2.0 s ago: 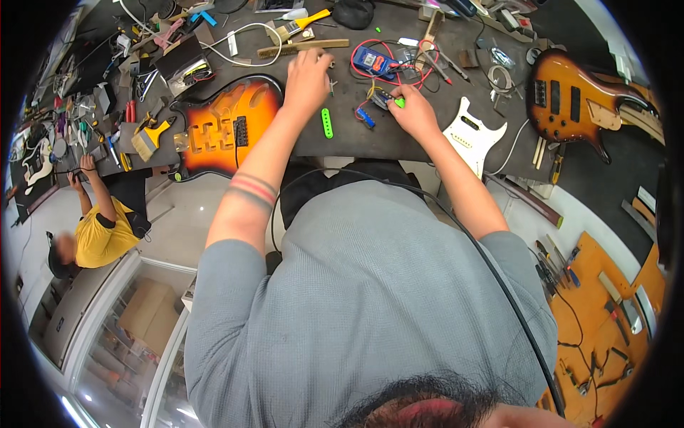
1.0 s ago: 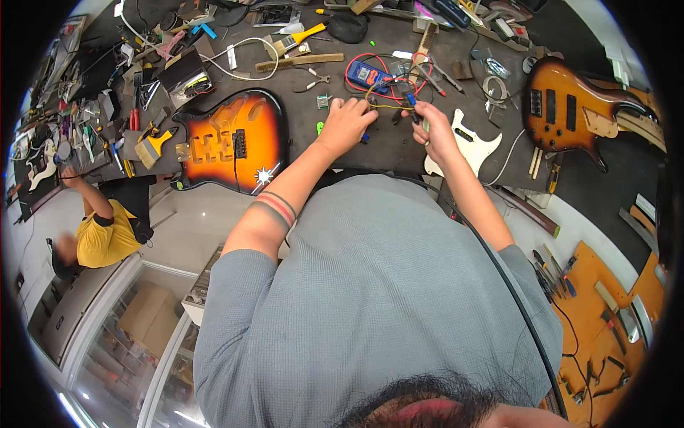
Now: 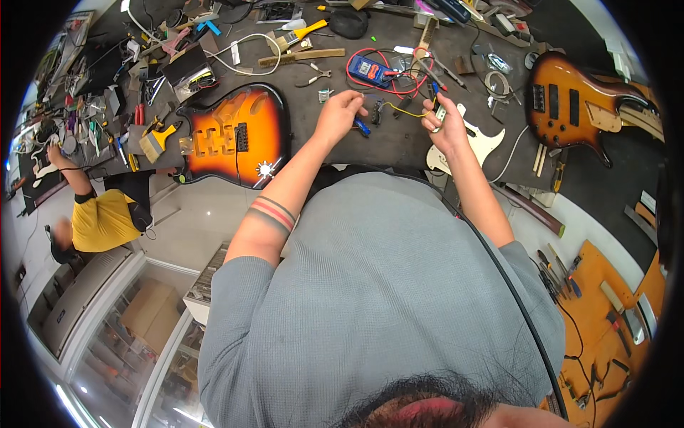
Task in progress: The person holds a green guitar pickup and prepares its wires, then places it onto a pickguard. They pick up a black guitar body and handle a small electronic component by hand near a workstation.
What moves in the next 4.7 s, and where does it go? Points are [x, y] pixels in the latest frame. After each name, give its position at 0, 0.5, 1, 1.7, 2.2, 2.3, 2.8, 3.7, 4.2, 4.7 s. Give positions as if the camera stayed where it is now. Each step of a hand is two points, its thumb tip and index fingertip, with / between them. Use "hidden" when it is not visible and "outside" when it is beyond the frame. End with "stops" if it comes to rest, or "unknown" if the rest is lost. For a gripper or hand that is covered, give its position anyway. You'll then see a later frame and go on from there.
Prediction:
green pickup cover: [437, 120] [432, 99] [407, 101] [362, 127] [355, 134] [353, 133] [396, 88] [422, 136] [410, 117] [424, 128]
blue pickup with yellow wire: [435, 89] [399, 83] [362, 110] [346, 130] [354, 139] [352, 137] [335, 119] [406, 137] stops
left hand: [361, 99]/[364, 100] [387, 99]/[389, 85] [362, 120]/[361, 101] [357, 141]/[353, 117] [350, 149]/[347, 123] [348, 148]/[346, 122] [336, 128]/[330, 114] [361, 130]/[359, 123] [326, 133]/[315, 119] [356, 131]/[362, 125]
right hand: [439, 93]/[431, 96] [412, 91]/[412, 81] [408, 111]/[403, 82] [366, 139]/[355, 116] [361, 147]/[349, 103] [359, 146]/[346, 103] [391, 98]/[393, 70] [416, 139]/[420, 127] [403, 121]/[410, 109] [418, 130]/[426, 122]

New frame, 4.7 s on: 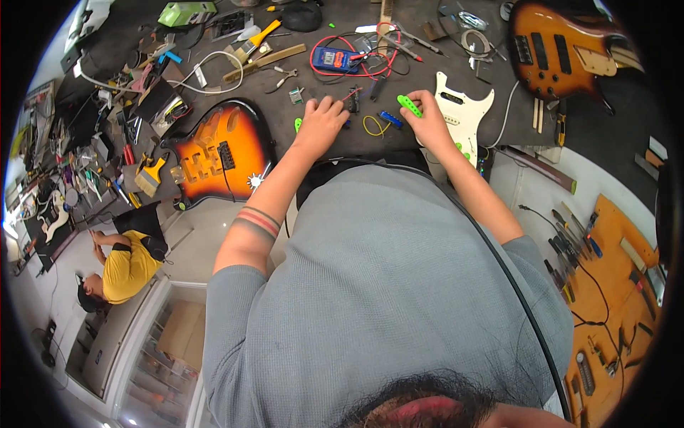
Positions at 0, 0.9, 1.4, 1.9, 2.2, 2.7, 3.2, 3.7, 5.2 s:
green pickup cover: [409, 106] [313, 110] [325, 115] [322, 117] [334, 121] stops
green pickup cover: [298, 125] hidden hidden hidden hidden hidden hidden hidden [329, 117]
blue pickup with red wire: [345, 121] [325, 115] [330, 116] [327, 117] [336, 122] [337, 124] [339, 124] [341, 121] hidden
left hand: [339, 121]/[345, 114] [321, 118]/[320, 101] [319, 115]/[320, 98] [311, 108]/[321, 100] [326, 112]/[328, 106] [331, 115]/[329, 109] [332, 115]/[328, 109] [321, 117]/[313, 115] [331, 126]/[327, 112]
right hand: [404, 109]/[410, 98] [326, 121]/[326, 103] [330, 126]/[331, 106] [351, 121]/[354, 105] [348, 125]/[349, 132] [346, 130]/[346, 132] [349, 129]/[353, 132] [364, 113]/[369, 109] [393, 121]/[397, 111]

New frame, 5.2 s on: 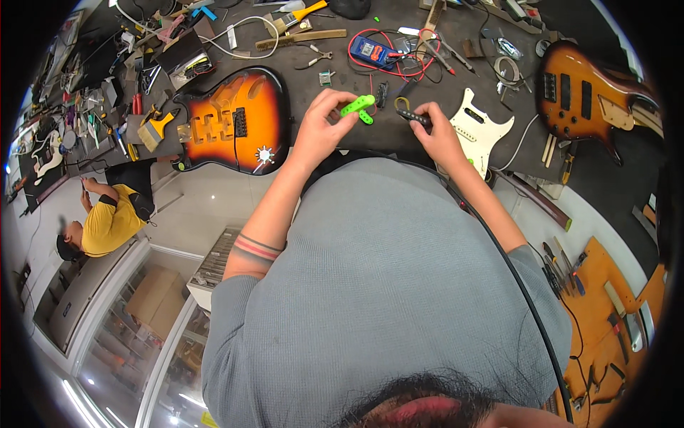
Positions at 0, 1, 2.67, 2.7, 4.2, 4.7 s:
green pickup cover: [357, 105] [386, 112] [346, 93] [346, 93] [377, 81] [377, 78]
blue pickup with yellow wire: [415, 117] [391, 117] [400, 118] [400, 118] hidden [398, 115]
left hand: [356, 114]/[355, 101] [377, 123]/[384, 105] [347, 102]/[342, 91] [347, 103]/[343, 91] [386, 94]/[373, 91] [385, 93]/[370, 89]
right hand: [415, 124]/[419, 115] [400, 121]/[391, 100] [412, 121]/[408, 111] [412, 121]/[409, 110] [390, 89]/[384, 92] [383, 81]/[380, 90]

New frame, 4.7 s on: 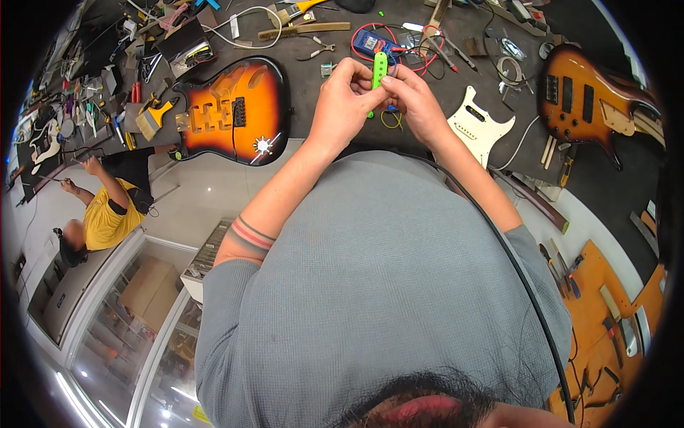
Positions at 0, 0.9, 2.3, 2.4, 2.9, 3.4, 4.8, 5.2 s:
green pickup cover: [379, 71] [352, 109] [340, 115] [339, 116] [339, 118] [330, 115] [339, 110] [332, 104]
black pickup: [382, 75] hidden hidden hidden hidden [337, 115] [334, 109] [327, 100]
left hand: [386, 86]/[372, 81] [337, 100]/[345, 99] [322, 109]/[328, 110] [323, 109]/[328, 111] [324, 112]/[328, 114] [322, 112]/[324, 112] [318, 113]/[315, 112] [314, 107]/[311, 103]
right hand: [385, 74]/[382, 83] [365, 122]/[360, 113] [363, 111]/[352, 110] [363, 111]/[352, 110] [365, 110]/[353, 110] [356, 102]/[341, 98] [358, 112]/[350, 104] [430, 169]/[428, 160]

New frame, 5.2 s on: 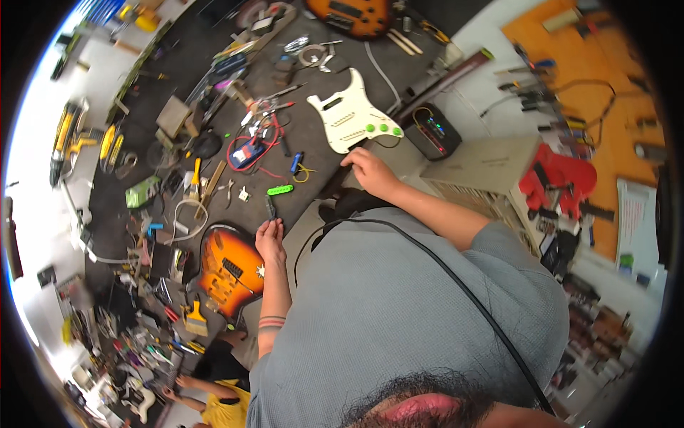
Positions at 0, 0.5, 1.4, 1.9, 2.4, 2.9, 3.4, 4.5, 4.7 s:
left hand: [272, 221]/[269, 221] [274, 207]/[274, 207] [403, 68]/[402, 54] stops
right hand: [356, 168]/[346, 166] [412, 133]/[410, 127] [400, 23]/[399, 16] [398, 20]/[395, 11] [400, 14]/[402, 9] [408, 16]/[405, 8] [380, 8]/outside [394, 3]/outside [388, 6]/outside

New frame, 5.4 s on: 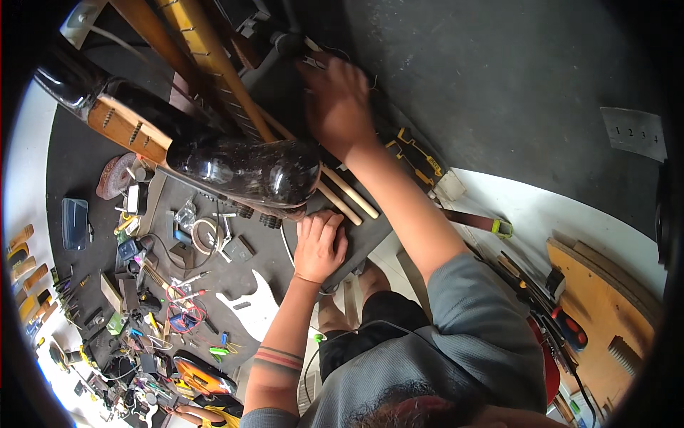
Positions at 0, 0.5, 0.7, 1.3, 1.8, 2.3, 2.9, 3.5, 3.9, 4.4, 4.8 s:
black parts box with lid: hidden hidden hidden [156, 364] [156, 364] [156, 364] [156, 364] [156, 354] [153, 362] [158, 387] [160, 404]
left hand: [341, 232]/[340, 216] [348, 231]/[348, 212] [349, 225]/[349, 207] [285, 372]/[276, 367] [264, 402]/[254, 398] [239, 404]/[231, 400] [229, 416]/[221, 414] [220, 424]/[215, 422] [212, 417]/[208, 414] [177, 400]/[167, 391] [163, 401]/[165, 394]
right hand: [323, 91]/[313, 67] [406, 149]/[406, 133] [408, 147]/[406, 127] [361, 246]/[354, 233] [257, 340]/[239, 339] [224, 348]/[219, 348] [193, 377]/[191, 375] [171, 356]/[166, 350] [170, 363]/[169, 363] [178, 388]/[176, 389] [183, 405]/[178, 405]

